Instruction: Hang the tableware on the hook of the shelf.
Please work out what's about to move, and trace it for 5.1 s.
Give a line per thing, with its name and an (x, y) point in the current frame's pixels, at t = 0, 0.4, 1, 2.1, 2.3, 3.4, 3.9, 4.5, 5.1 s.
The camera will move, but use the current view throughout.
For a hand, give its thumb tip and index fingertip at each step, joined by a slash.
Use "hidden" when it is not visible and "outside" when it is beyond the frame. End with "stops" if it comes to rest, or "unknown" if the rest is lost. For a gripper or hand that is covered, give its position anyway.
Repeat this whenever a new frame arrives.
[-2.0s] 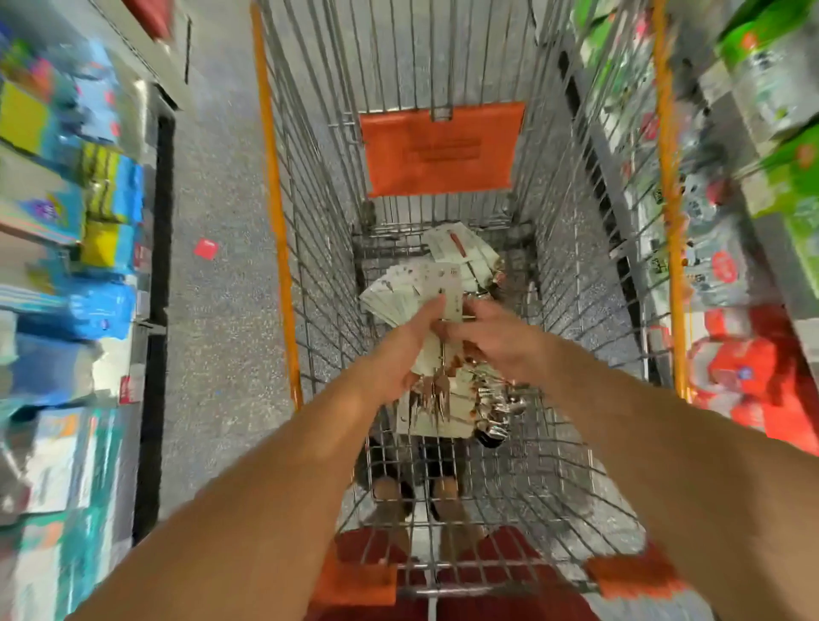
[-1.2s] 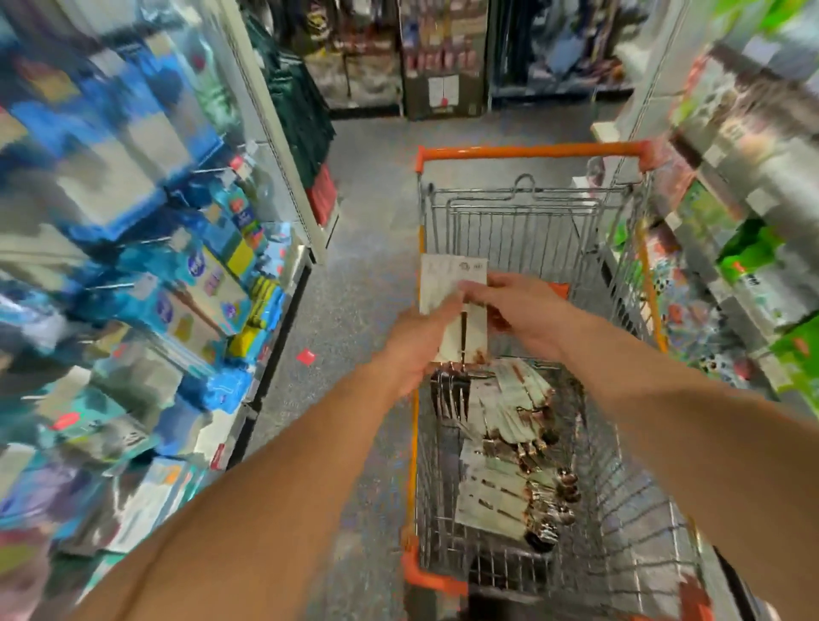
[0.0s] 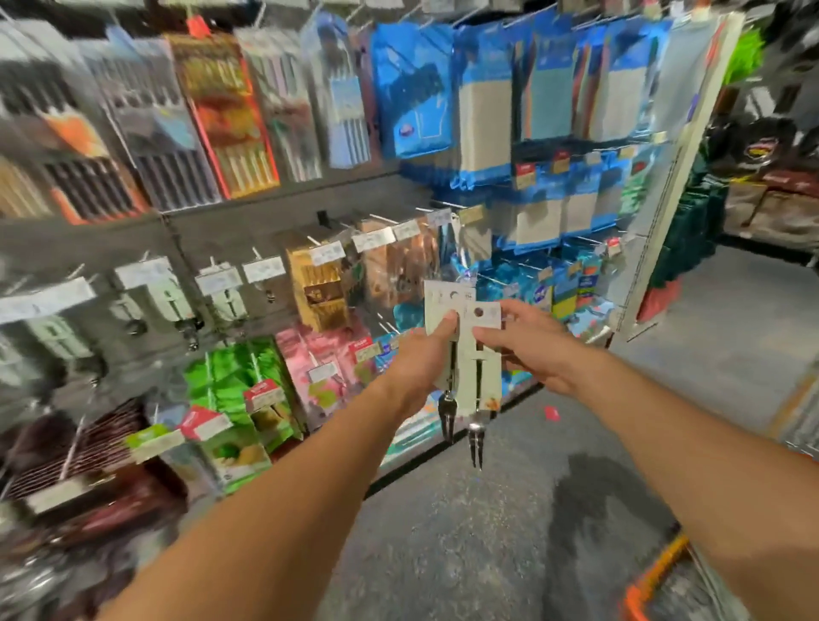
bunch of small carded forks: (462, 362) (337, 372) (205, 365) outside outside outside outside outside outside
left hand: (453, 316)/(469, 333) (326, 330)/(337, 333) (178, 334)/(195, 344) outside outside outside outside outside outside
right hand: (468, 333)/(470, 311) (340, 326)/(335, 321) (192, 332)/(192, 333) (4, 386)/outside outside outside outside outside outside

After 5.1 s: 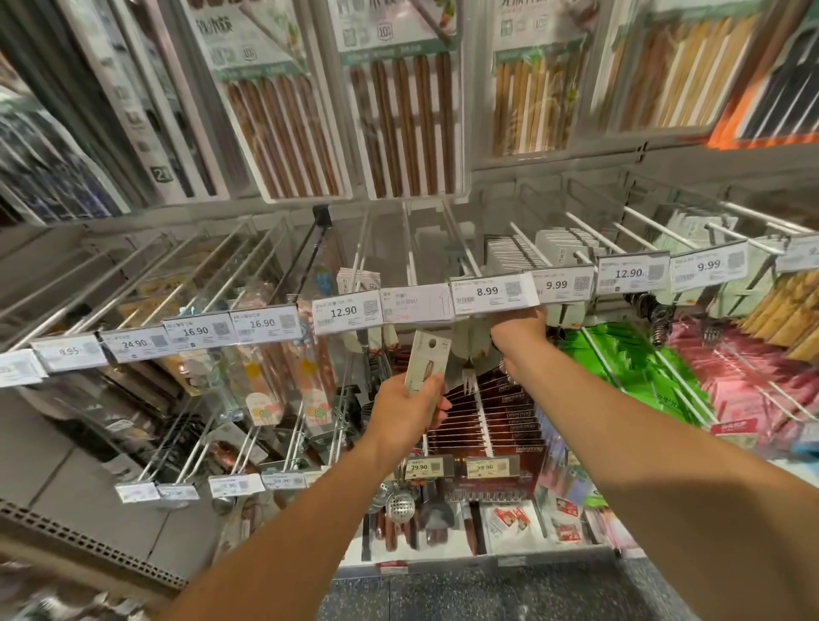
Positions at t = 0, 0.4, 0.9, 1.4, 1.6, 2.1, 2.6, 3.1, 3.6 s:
bunch of small carded forks: (426, 371) (447, 377) (474, 353) (474, 348) (475, 346) (464, 324) (461, 295) stops
left hand: (440, 373)/(447, 386) (456, 362)/(470, 374) (461, 339)/(468, 346) (458, 335)/(467, 348) (458, 332)/(464, 350) (442, 345)/(443, 351) (446, 368)/(448, 360) (577, 387)/(566, 381) outside
right hand: (502, 319)/(502, 304) (465, 345)/(459, 340) (491, 325)/(490, 303) (495, 324)/(491, 300) (493, 322)/(486, 296) (469, 315)/(465, 313) (465, 339)/(457, 333) (576, 370)/(566, 371) outside

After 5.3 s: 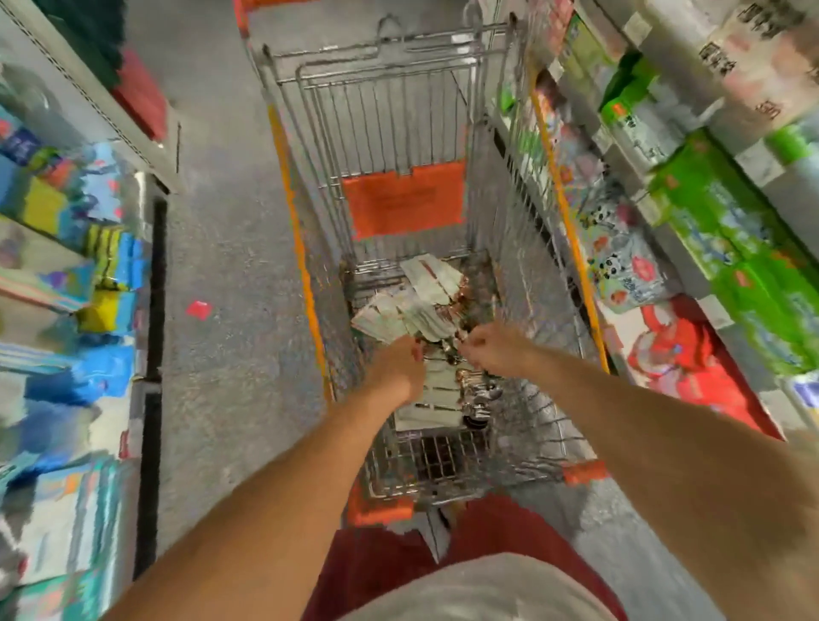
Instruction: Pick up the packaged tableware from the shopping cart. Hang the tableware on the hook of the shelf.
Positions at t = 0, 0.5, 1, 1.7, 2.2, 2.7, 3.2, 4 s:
bunch of small carded forks: (438, 399) (438, 399) (439, 402) (434, 395) (432, 362) (403, 287) (287, 295) hidden
right hand: (463, 348)/(475, 364) (443, 422)/(440, 368) (459, 425)/(445, 378) (428, 411)/(437, 394) (430, 351)/(429, 362) (397, 248)/(418, 268) (277, 240)/(283, 239) unknown

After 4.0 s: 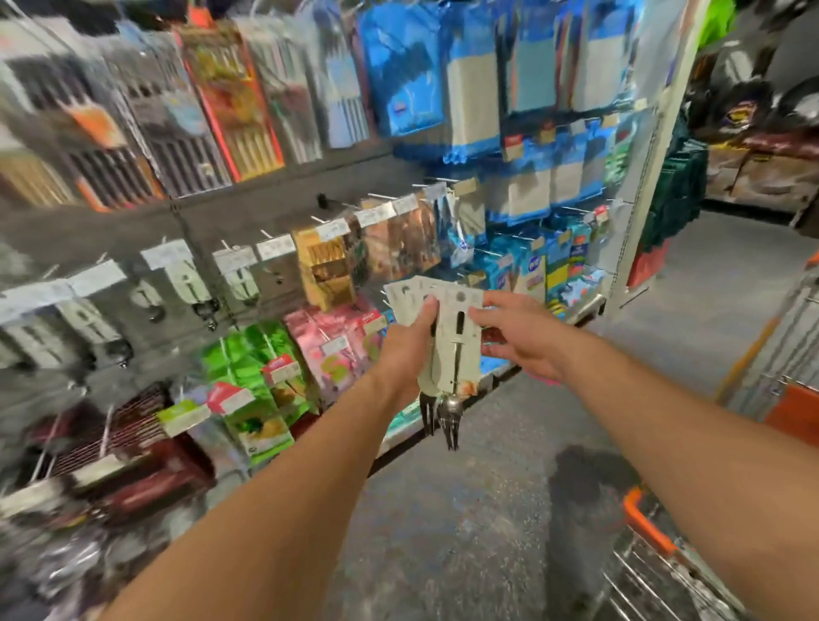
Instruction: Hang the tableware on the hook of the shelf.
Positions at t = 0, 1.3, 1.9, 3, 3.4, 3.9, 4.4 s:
bunch of small carded forks: (443, 352) (43, 392) outside outside outside outside outside
left hand: (438, 301)/(449, 320) (23, 360)/(28, 366) outside outside outside outside outside
right hand: (468, 314)/(459, 313) (52, 355)/(39, 350) outside outside outside outside outside

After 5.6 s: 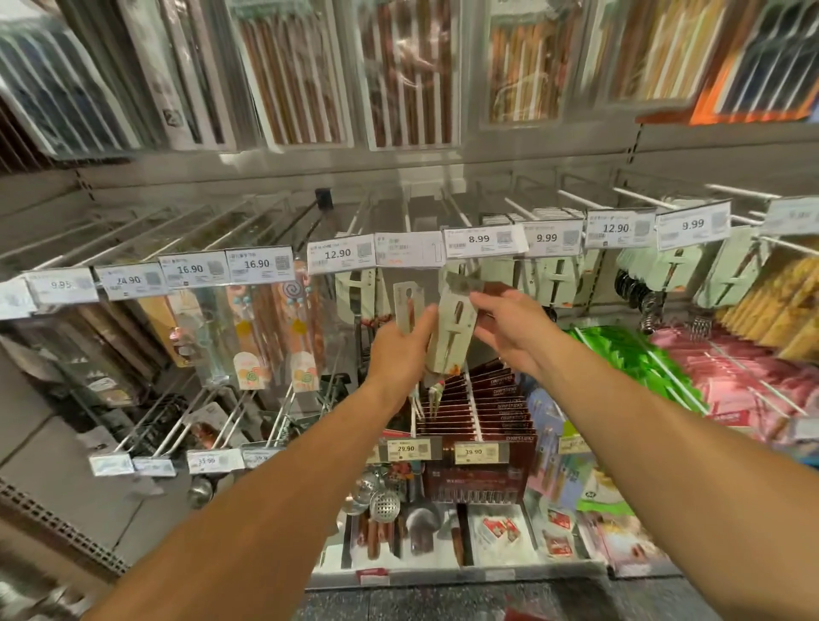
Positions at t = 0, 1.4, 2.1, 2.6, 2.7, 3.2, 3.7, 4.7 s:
bunch of small carded forks: (429, 335) (429, 311) (453, 270) (460, 273) (461, 274) (456, 254) (456, 254) hidden
left hand: (433, 308)/(443, 317) (450, 314)/(455, 321) (467, 282)/(464, 285) (457, 292)/(455, 295) (451, 294)/(446, 296) (436, 328)/(422, 326) (459, 349)/(459, 343) unknown
right hand: (469, 300)/(463, 295) (478, 292)/(474, 286) (481, 272)/(475, 251) (482, 284)/(485, 272) (477, 288)/(481, 281) (450, 285)/(448, 293) (483, 323)/(475, 330) unknown

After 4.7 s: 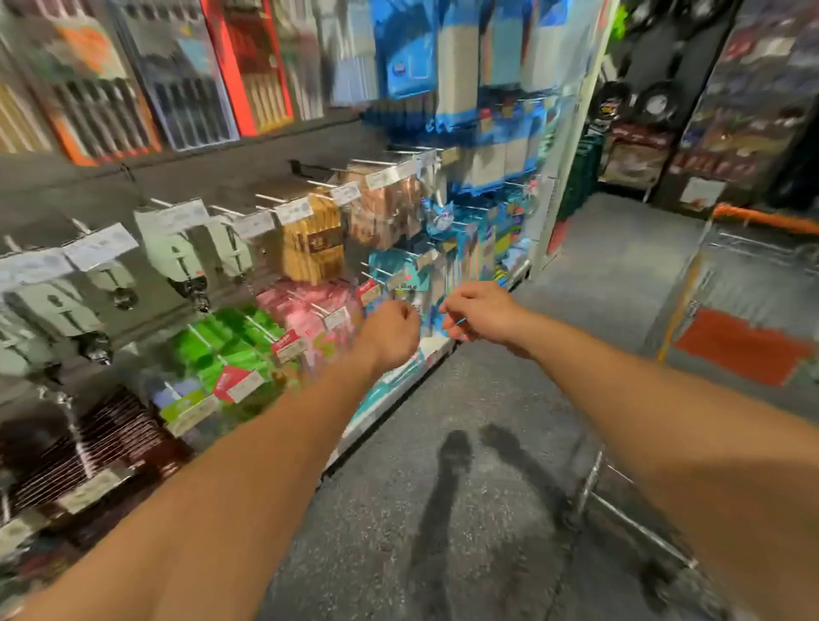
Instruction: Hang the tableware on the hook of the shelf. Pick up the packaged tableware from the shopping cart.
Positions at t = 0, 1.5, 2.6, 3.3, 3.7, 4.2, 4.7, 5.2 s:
bunch of large carded forks: hidden (759, 364) (727, 410) (725, 405) (718, 408) (741, 362) (767, 310) (754, 266)
left hand: (415, 315)/(418, 335) (721, 363)/(720, 369) (698, 397)/(700, 396) (698, 401)/(700, 400) (699, 401)/(700, 400) (747, 351)/(758, 372) (778, 301)/(783, 315) (762, 237)/(769, 251)
right hand: (449, 304)/(446, 316) (773, 380)/(770, 394) (719, 412)/(744, 408) (708, 407)/(738, 409) (713, 407)/(724, 410) (742, 364)/(735, 364) (782, 299)/(782, 305) (770, 237)/(763, 241)

